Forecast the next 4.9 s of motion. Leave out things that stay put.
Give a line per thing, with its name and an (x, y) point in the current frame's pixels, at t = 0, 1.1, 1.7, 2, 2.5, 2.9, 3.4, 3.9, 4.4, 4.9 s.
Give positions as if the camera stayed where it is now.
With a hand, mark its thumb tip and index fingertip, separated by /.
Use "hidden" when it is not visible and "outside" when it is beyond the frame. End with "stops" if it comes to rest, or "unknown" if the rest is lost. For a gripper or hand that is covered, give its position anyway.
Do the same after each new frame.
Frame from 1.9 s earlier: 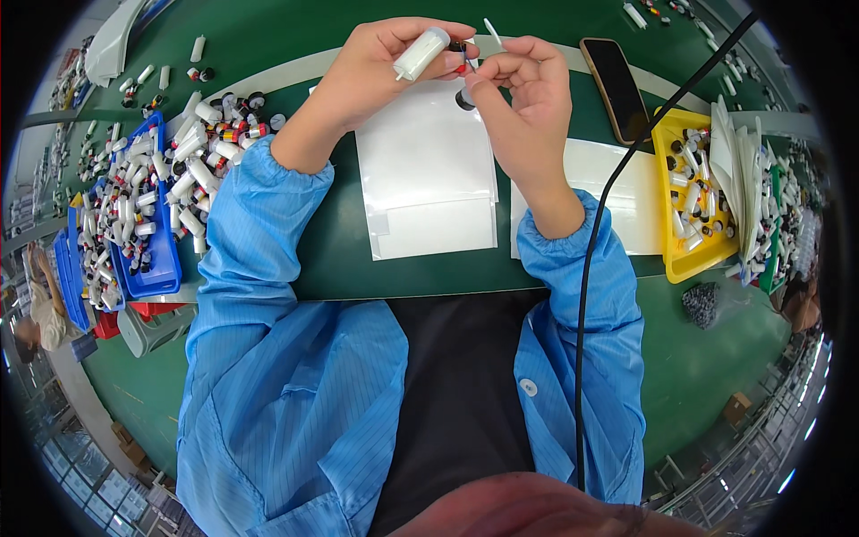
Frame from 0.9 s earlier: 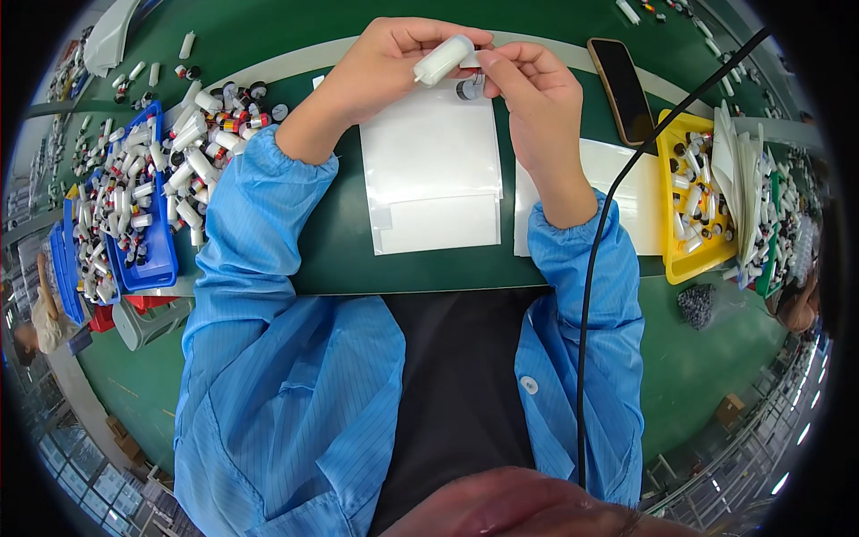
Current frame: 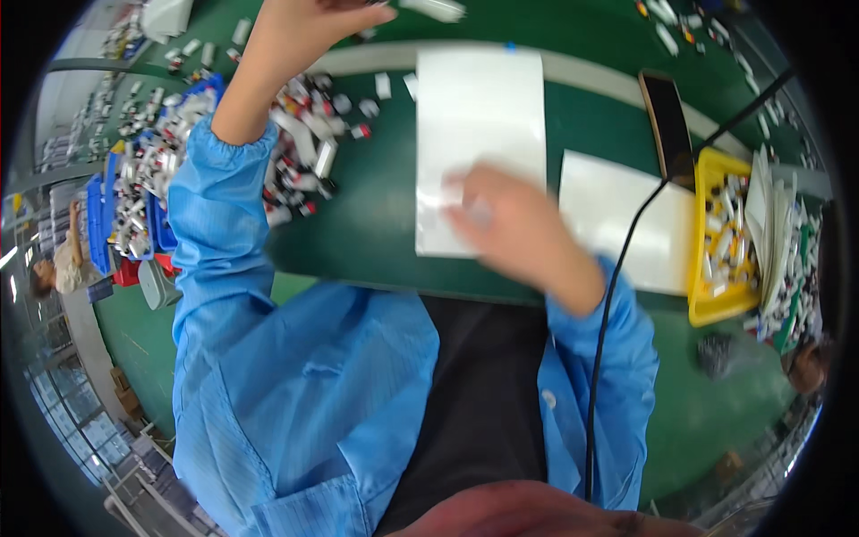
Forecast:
white cylinder with wired battery and cap: hidden outside (493, 29) (493, 7) (504, 13) (522, 33) (499, 44) (466, 41) hidden hidden
white adhesive strip: hidden hidden (560, 57) (573, 56) (561, 67) (529, 87) (535, 86) (525, 82) hidden hidden
left hand: (368, 12)/outside outside (485, 14)/(534, 45) (521, 58)/(535, 34) (519, 62)/(537, 41) (522, 83)/(542, 59) (525, 94)/(542, 72) (519, 77)/(541, 53) outside outside
right hand: (461, 205)/(465, 188) (460, 204)/(470, 190) (523, 102)/(568, 73) (530, 97)/(580, 73) (562, 89)/(578, 78) (546, 90)/(548, 82) (549, 88)/(551, 79) (549, 74)/(531, 73) (481, 137)/(489, 134) (484, 226)/(478, 202)

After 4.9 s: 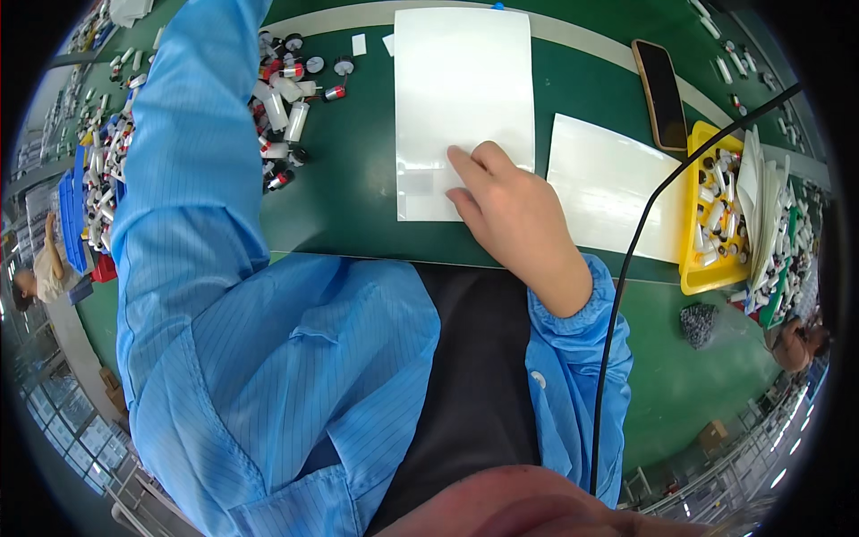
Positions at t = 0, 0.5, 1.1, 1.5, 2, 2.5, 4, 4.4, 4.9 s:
white adhesive strip: hidden hidden hidden outside (569, 17) (552, 34) hidden hidden hidden
left hand: outside outside outside outside (525, 23)/outside (520, 23)/(536, 3) outside outside outside
right hand: (471, 189)/(464, 164) (453, 191)/(450, 183) (449, 207)/(449, 186) (503, 56)/(532, 17) (541, 52)/(579, 32) (573, 46)/(569, 34) (457, 194)/(447, 173) (460, 192)/(457, 183) (484, 182)/(492, 168)

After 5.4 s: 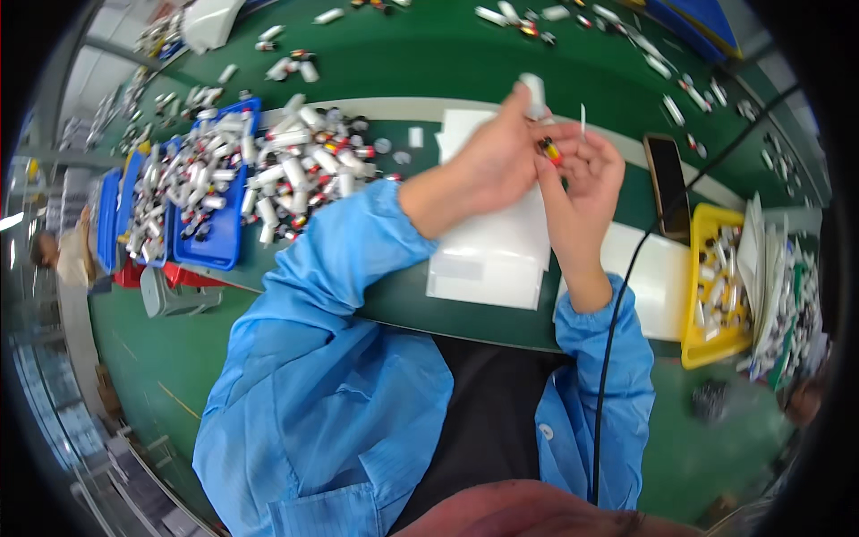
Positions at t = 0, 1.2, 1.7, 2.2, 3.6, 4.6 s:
white cylinder with wired battery and cap: (534, 97) (531, 93) (532, 111) (532, 128) hidden hidden
white adhesive strip: (582, 121) (579, 146) (563, 146) (568, 156) hidden hidden
left hand: (526, 84)/(559, 118) (554, 136)/(570, 108) (556, 150)/(575, 120) (564, 159)/(587, 129) (303, 31)/(314, 20) (488, 37)/(516, 30)
right hand: (543, 161)/(586, 131) (594, 155)/(595, 143) (579, 150)/(581, 141) (579, 153)/(592, 136) (528, 189)/(529, 186) (503, 284)/(502, 272)

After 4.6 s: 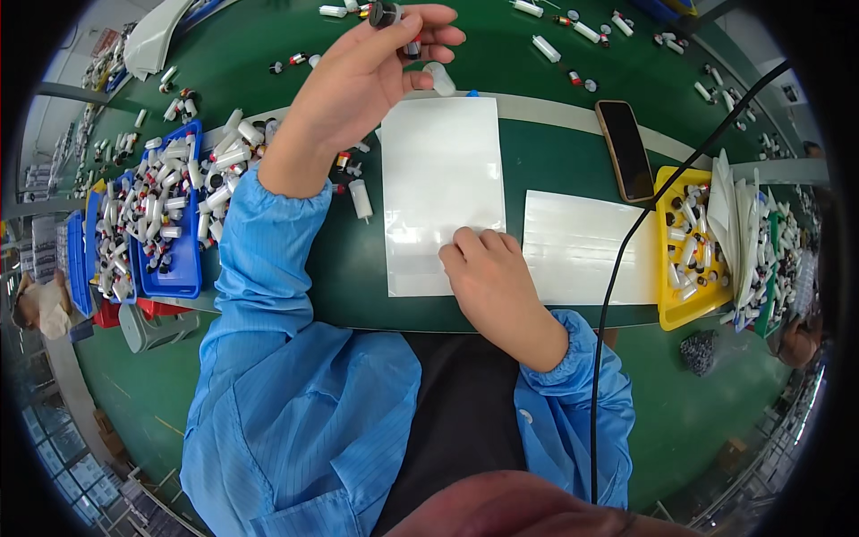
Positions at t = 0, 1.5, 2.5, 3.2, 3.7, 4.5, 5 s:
white cylinder with wired battery and cap: (439, 78) (515, 89) (439, 58) (466, 79) (460, 105) (384, 50) (328, 68)
white adhesive strip: hidden (591, 56) (541, 73) (499, 122) (498, 120) hidden hidden
left hand: (412, 24)/(443, 12) (495, 101)/(523, 118) (487, 110)/(499, 76) (502, 121)/(514, 100) (498, 131)/(519, 101) (355, 42)/(361, 16) (317, 1)/(303, 3)
right hand: (463, 272)/(460, 261) (516, 107)/(576, 61) (499, 135)/(536, 91) (519, 127)/(512, 119) (513, 124)/(513, 117) (506, 132)/(509, 129) (493, 243)/(494, 225)

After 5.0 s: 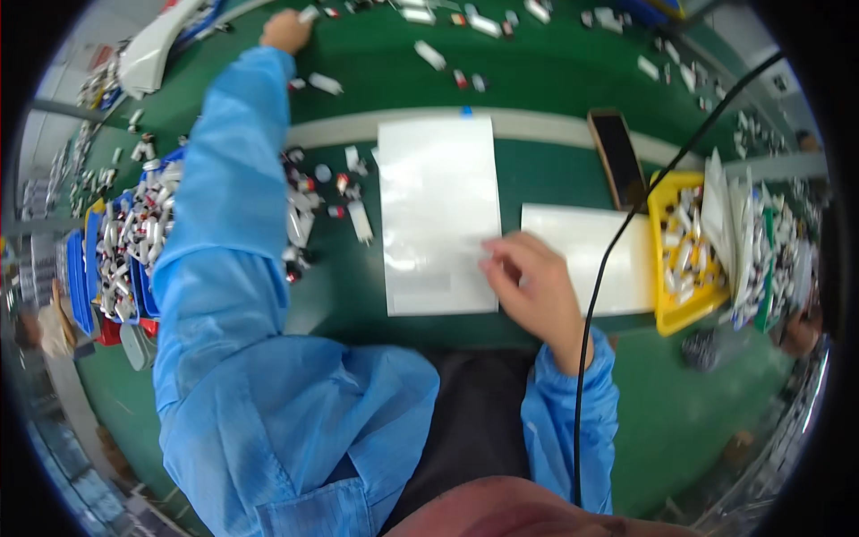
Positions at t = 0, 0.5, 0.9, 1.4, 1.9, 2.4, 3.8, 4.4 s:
white cylinder with wired battery and cap: (307, 16) (351, 39) (432, 93) (462, 100) (460, 97) (484, 120) (497, 129) hidden
white cylinder with wired battery and cap: hidden hidden hidden hidden hidden hidden (340, 74) (336, 56)
white adhesive strip: hidden hidden (459, 297) (505, 127) (512, 130) (502, 162) (512, 181) hidden
right hand: (491, 261)/(492, 243) (465, 285)/(457, 267) (468, 295)/(468, 276) (490, 176)/(512, 145) (493, 174)/(520, 149) (521, 170)/(516, 158) (523, 168)/(538, 134) (468, 283)/(461, 263)

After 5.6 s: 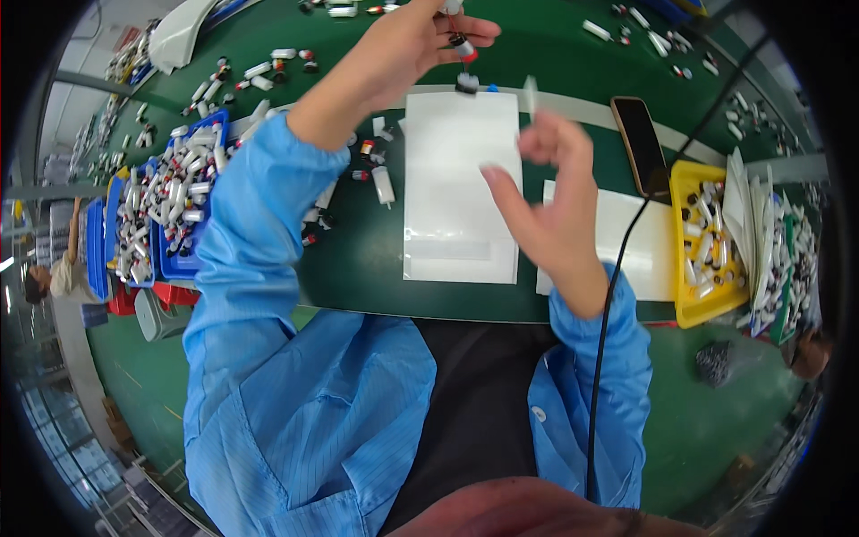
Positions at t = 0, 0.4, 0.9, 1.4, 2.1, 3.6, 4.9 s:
white cylinder with wired battery and cap: (452, 7) (497, 50) (490, 45) (483, 86) (496, 106) hidden hidden
white adhesive strip: (530, 97) (559, 78) (566, 80) (552, 98) (522, 108) hidden hidden
left hand: (457, 6)/(475, 14) (486, 54)/(538, 72) (519, 95)/(532, 65) (517, 94)/(534, 74) (512, 113)/(535, 92) (297, 36)/(284, 33) (469, 38)/(507, 61)
right hand: (493, 174)/(535, 126) (512, 126)/(563, 91) (535, 121)/(572, 91) (552, 113)/(562, 97) (534, 111)/(536, 103) (516, 238)/(511, 217) (514, 143)/(543, 124)

